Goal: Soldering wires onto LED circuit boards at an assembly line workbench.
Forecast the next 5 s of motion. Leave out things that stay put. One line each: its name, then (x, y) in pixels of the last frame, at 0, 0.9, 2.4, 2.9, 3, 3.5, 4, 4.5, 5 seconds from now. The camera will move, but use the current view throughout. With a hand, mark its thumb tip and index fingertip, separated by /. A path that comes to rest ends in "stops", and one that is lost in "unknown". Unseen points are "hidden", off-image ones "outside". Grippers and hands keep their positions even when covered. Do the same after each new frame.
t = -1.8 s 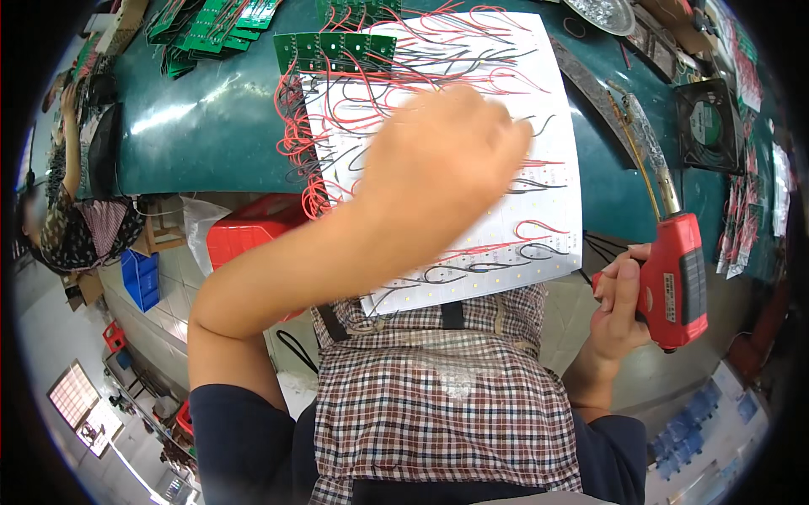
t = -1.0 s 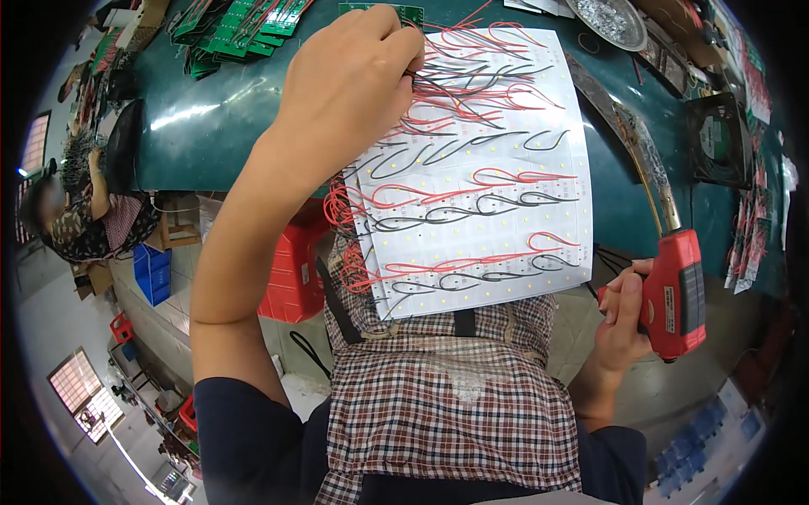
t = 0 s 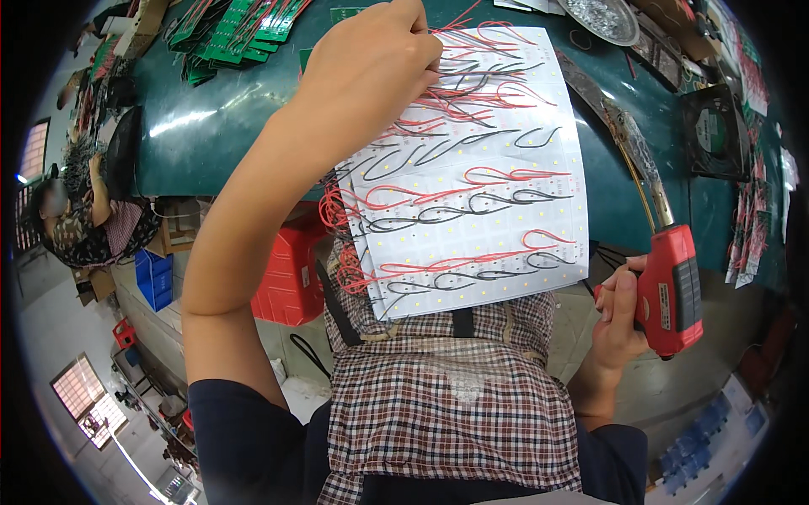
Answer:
red soldering gun: (671, 247) (626, 226) (641, 233) (637, 235) (639, 235) (639, 236) (621, 238) (615, 237) (629, 239)
left hand: (429, 70)/(424, 57) (525, 109)/(507, 100) (519, 78)/(506, 73) (528, 75)/(511, 69) (527, 64)/(510, 58) (529, 88)/(513, 78) (518, 124)/(505, 112) (515, 124)/(501, 114) (510, 118)/(496, 109)
right hand: (623, 275)/(632, 257) (588, 264)/(599, 247) (599, 269)/(610, 254) (592, 271)/(605, 252) (589, 275)/(602, 252) (589, 278)/(602, 254) (584, 278)/(594, 264) (580, 280)/(589, 264) (587, 276)/(599, 261)

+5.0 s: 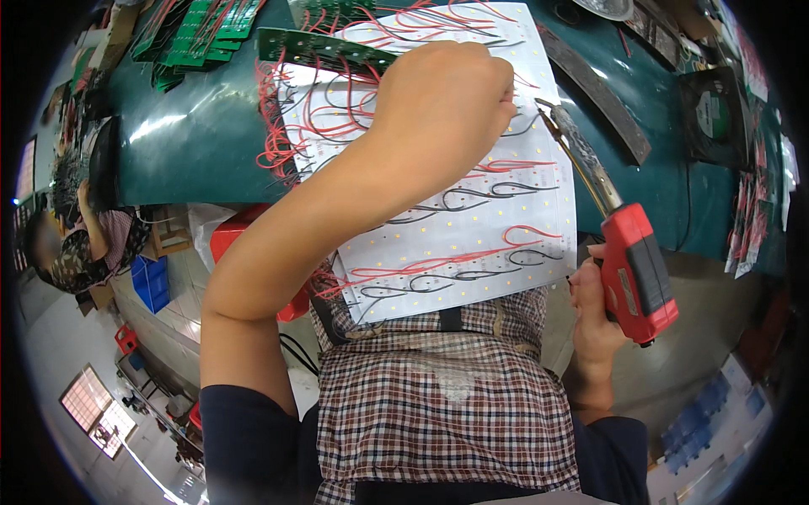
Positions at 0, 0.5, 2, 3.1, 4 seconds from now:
red soldering gun: (627, 227) (660, 234) (700, 282) (662, 277) (596, 212)
green circuit board with red wires: (325, 52) hidden (384, 34) stops
left hand: (501, 102)/(486, 92) outside (391, 110)/(376, 88) (375, 50)/(379, 45) (415, 209)/(411, 198)
right hand: (583, 265)/(596, 249) (613, 263)/(623, 246) (641, 298)/(653, 267) (596, 303)/(611, 265) (520, 279)/(543, 227)

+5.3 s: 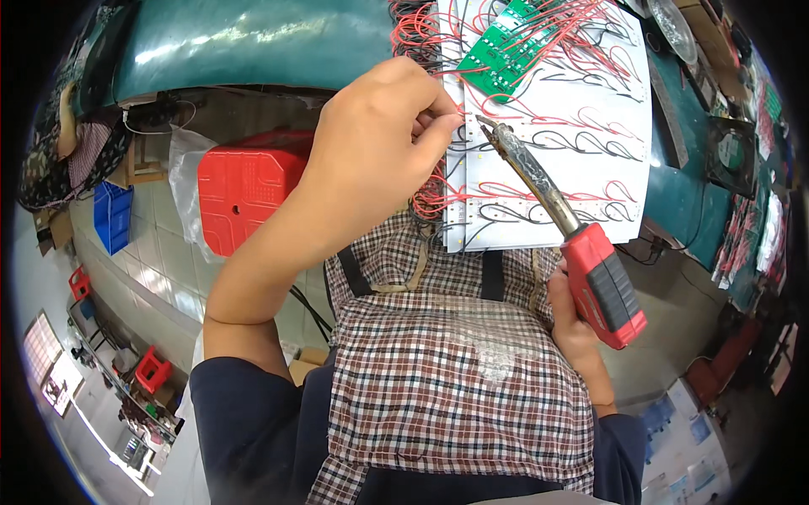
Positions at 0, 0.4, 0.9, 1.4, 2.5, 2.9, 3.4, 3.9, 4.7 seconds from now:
red soldering gun: (588, 247) (582, 243) (588, 255) (585, 259) (630, 273) (659, 281) (657, 278) (661, 275) (664, 280)
green circuit board with red wires: (508, 49) (508, 49) (508, 49) (508, 49) (508, 49) (507, 46) (500, 46) (498, 45) (518, 6)
left hand: (448, 118)/(441, 115) (451, 115)/(443, 113) (451, 116)/(441, 116) (447, 131)/(445, 124) (448, 104)/(450, 95) (500, 28)/(480, 24) (493, 28)/(475, 21) outside (576, 10)/(562, 10)
right hand: (544, 278)/(553, 268) (540, 275)/(551, 266) (545, 276)/(554, 269) (546, 280)/(564, 267) (573, 285)/(585, 277) (607, 288)/(614, 272) (606, 285)/(613, 270) (610, 283)/(617, 269) (615, 287)/(622, 273)

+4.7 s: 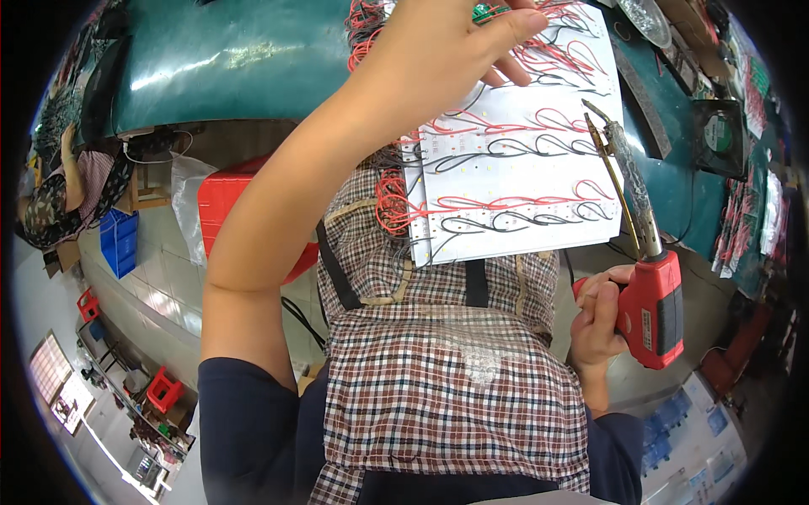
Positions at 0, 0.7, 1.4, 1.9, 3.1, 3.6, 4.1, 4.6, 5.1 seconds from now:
red soldering gun: (655, 273) (596, 273) (574, 264) (588, 278) (573, 271) (597, 288) (569, 275) (634, 290) (656, 281)
green circuit board with red wires: (478, 18) (445, 52) stops
black wire loop: (509, 148) (509, 148) (509, 148) (509, 148) (509, 148) (509, 148) (509, 148) (509, 148) (526, 169)
left hand: (532, 13)/(520, 15) (457, 133)/(449, 124) (464, 133)/(451, 132) (462, 131)/(451, 131) (463, 144)/(457, 135) (462, 145)/(458, 136) unknown
right hand: (604, 284)/(611, 269) (550, 290)/(561, 274) (544, 281)/(561, 274) (547, 294)/(559, 282) (545, 289)/(559, 281) (552, 302)/(566, 292) (543, 294)/(555, 276) (573, 295)/(580, 292) (608, 283)/(607, 286)

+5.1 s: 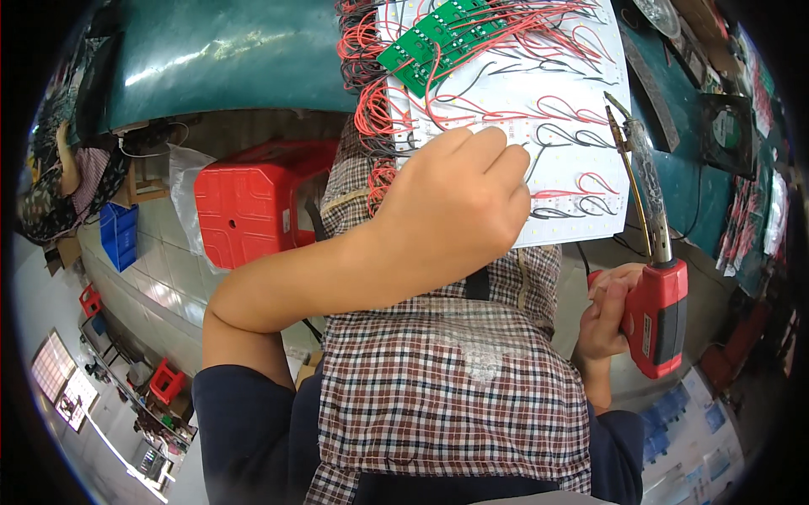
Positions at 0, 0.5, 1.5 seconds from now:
red soldering gun: (662, 280) (663, 279) (638, 279)
green circuit board with red wires: (441, 42) (453, 40) (471, 2)
black wire loop: (532, 159) (515, 157) (515, 157)
left hand: (496, 202)/(513, 185) (461, 15)/(443, 5) (531, 83)/(524, 67)
right hand: (613, 280)/(611, 283) (615, 276)/(609, 281) (584, 285)/(592, 276)

